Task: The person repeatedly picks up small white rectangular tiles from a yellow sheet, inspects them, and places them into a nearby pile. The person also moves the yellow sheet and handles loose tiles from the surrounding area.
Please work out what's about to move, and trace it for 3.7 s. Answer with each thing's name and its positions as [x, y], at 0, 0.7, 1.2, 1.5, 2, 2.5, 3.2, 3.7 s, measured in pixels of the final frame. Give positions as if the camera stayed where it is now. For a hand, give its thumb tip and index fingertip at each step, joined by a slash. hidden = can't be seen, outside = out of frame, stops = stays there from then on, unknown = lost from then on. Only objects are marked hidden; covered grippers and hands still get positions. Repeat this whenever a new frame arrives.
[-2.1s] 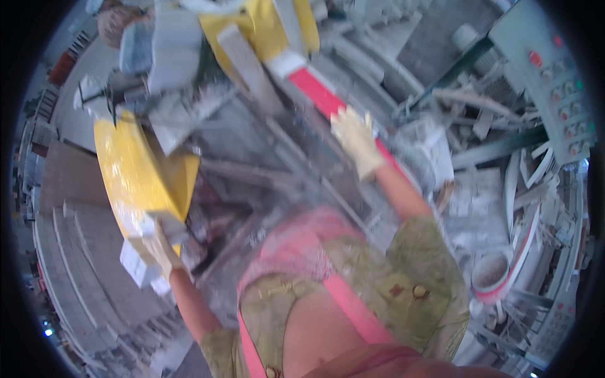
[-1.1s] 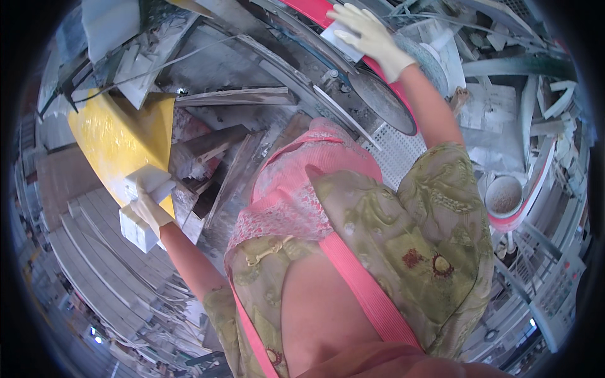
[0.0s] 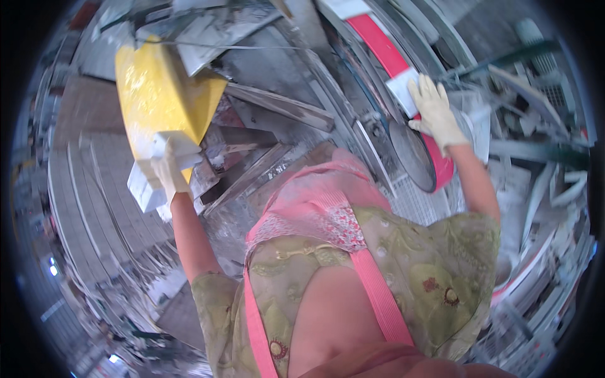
white square tile: [406, 92] [302, 51] [159, 100] [158, 107] stops
white square tile: hidden hidden hidden hidden [365, 27] [364, 23] [373, 48] [375, 53]
left hand: [171, 138]/[164, 145] [187, 131]/[172, 144] [182, 144]/[164, 157] [177, 148]/[160, 158] [168, 151]/[160, 156] stops
right hand: [415, 118]/[412, 82] [312, 60]/[309, 43] [160, 110]/[159, 107] [221, 61]/[213, 55] [367, 27]/[363, 12] [370, 16]/[364, 7] [363, 44]/[379, 25] [358, 35]/[361, 17]

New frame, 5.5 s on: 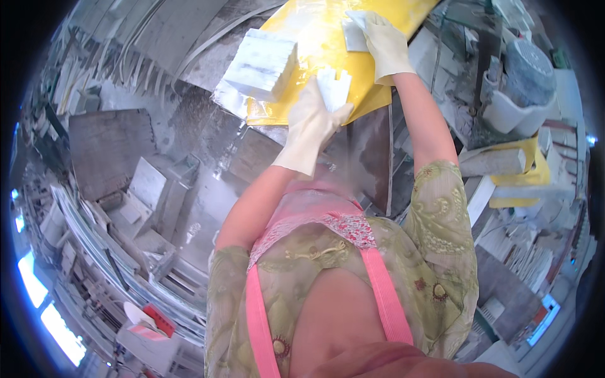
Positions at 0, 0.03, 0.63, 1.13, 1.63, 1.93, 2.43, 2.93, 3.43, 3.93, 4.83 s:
bunch of white tiles: [332, 91] [333, 91] [345, 94] [346, 93] [342, 96] [339, 103] [331, 113] [329, 111] [326, 111] [326, 109] [317, 81]
white square tile: [355, 38] [355, 38] [360, 42] [353, 37] [366, 37] [387, 8] outside outside outside outside outside
white square tile: [360, 21] [358, 24] [358, 31] [357, 32] [370, 35] [390, 7] outside outside outside outside [331, 81]
left hand: [347, 107]/[309, 79] [349, 108]/[310, 79] [359, 117]/[318, 84] [359, 116]/[316, 84] [356, 117]/[315, 84] [351, 124]/[310, 89] [349, 132]/[309, 93] [344, 133]/[302, 92] [343, 133]/[299, 92] [342, 125]/[303, 91] [334, 96]/[298, 71]
right hand: [368, 33]/[369, 21] [366, 34]/[368, 22] [379, 57]/[351, 13] [373, 55]/[350, 16] [380, 56]/[365, 17] [393, 27]/outside [404, 11]/outside [401, 6]/outside [409, 7]/outside [403, 4]/outside [335, 92]/[334, 62]

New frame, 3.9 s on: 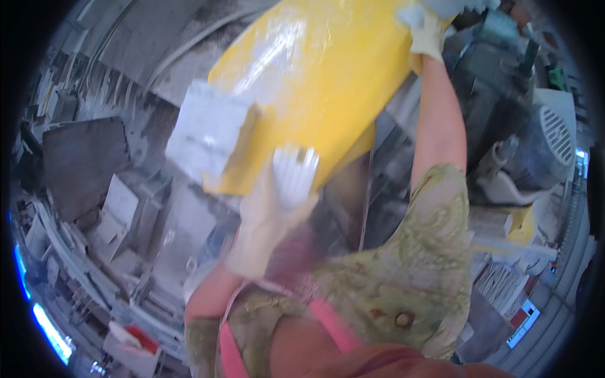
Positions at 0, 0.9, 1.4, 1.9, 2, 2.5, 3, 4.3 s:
bunch of white tiles: [294, 174] [285, 143] [287, 146] [290, 152] [289, 158] [292, 216] [96, 199] [81, 40]
white square tile: [415, 14] [302, 139] hidden hidden hidden hidden hidden hidden
left hand: [311, 195]/[267, 149] [304, 160]/[262, 123] [314, 174]/[267, 137] [290, 154]/[287, 128] [286, 139]/[280, 123] [281, 215]/[285, 191] [90, 209]/[102, 188] [76, 44]/[85, 39]
right hand: [406, 23]/[413, 5] [306, 152]/[307, 117] [269, 177]/[317, 116] [275, 196]/[312, 153] [282, 204]/[319, 166] [362, 246]/[356, 230] [122, 191]/[127, 178] [142, 52]/[147, 55]

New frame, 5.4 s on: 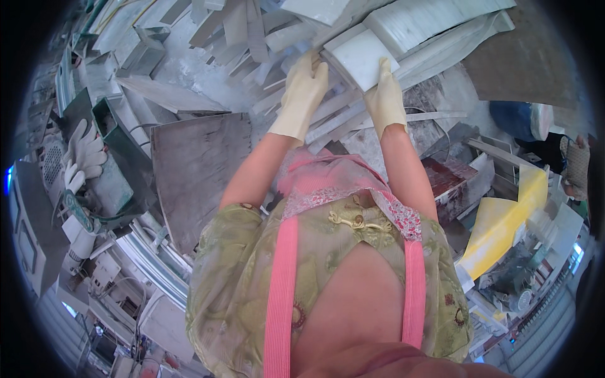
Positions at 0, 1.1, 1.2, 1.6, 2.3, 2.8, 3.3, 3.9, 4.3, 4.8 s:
bunch of white tiles: [362, 59] [363, 53] [363, 55] [362, 60] [383, 67] [364, 57] [367, 60] [364, 61] [366, 57] [355, 53]
left hand: [325, 65]/[313, 55] [337, 62]/[327, 49] [337, 60]/[327, 46] [319, 75]/[323, 76] [336, 65]/[332, 68] [319, 77]/[327, 83] [329, 65]/[336, 75] [329, 67]/[334, 78] [331, 76]/[335, 82] [342, 63]/[346, 80]
right hand: [373, 72]/[377, 64] [372, 85]/[380, 52] [374, 83]/[383, 50] [415, 88]/[405, 79] [385, 58]/[384, 53] [396, 80]/[377, 82] [347, 93]/[370, 91] [348, 85]/[357, 83] [350, 89]/[360, 88] [381, 73]/[389, 46]

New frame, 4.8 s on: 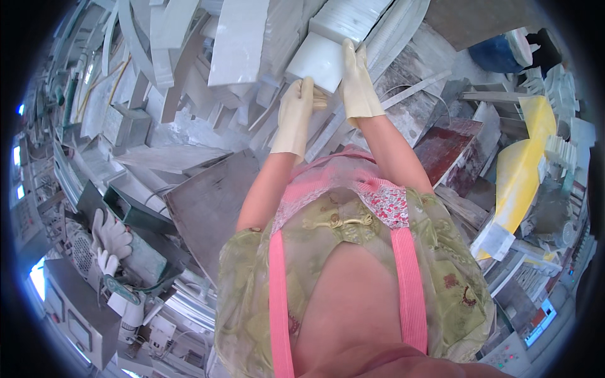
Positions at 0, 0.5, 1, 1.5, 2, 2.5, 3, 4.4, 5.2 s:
bunch of white tiles: [318, 62] [318, 63] [318, 64] [324, 62] [330, 60] [330, 60] [329, 62] stops
left hand: [309, 78]/[319, 91] [306, 77]/[315, 91] [305, 78]/[316, 93] [315, 77]/[323, 91] [297, 90]/[297, 83] [302, 88]/[290, 71] [305, 84]/[290, 74] [308, 80]/[290, 71] [306, 83]/[285, 72]
right hand: [349, 71]/[345, 42] [384, 62]/[385, 48] [369, 33]/[373, 23] [328, 27]/[329, 6] [330, 16]/outside [355, 76]/[352, 84] [346, 68]/[340, 80] [328, 71]/[342, 78] [338, 73]/[336, 71]

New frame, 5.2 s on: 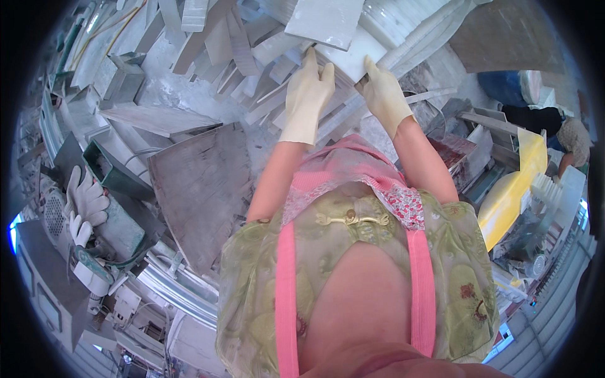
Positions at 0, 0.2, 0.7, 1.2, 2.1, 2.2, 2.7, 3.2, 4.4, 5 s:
bunch of white tiles: [352, 55] [350, 51] [347, 53] [370, 56] [348, 49] [347, 49] [352, 51] [352, 51] hidden hidden
white square tile: hidden hidden hidden hidden hidden hidden hidden hidden [435, 316] [450, 299]
left hand: [327, 67]/[306, 51] [322, 69]/[311, 54] [311, 71]/[304, 60] [314, 63]/[323, 70] [329, 54]/[313, 64] [329, 55]/[313, 65] [323, 56]/[302, 57] [439, 208]/[438, 199] [445, 308]/[444, 305] [451, 312]/[449, 307]
right hand: [360, 66]/[356, 63] [365, 59]/[355, 65] [355, 80]/[365, 60] [351, 76]/[351, 71] [379, 26]/[386, 41] [377, 24]/[384, 41] [414, 93]/[414, 84] [402, 230]/[393, 224] [433, 313]/[440, 319] [446, 298]/[453, 301]

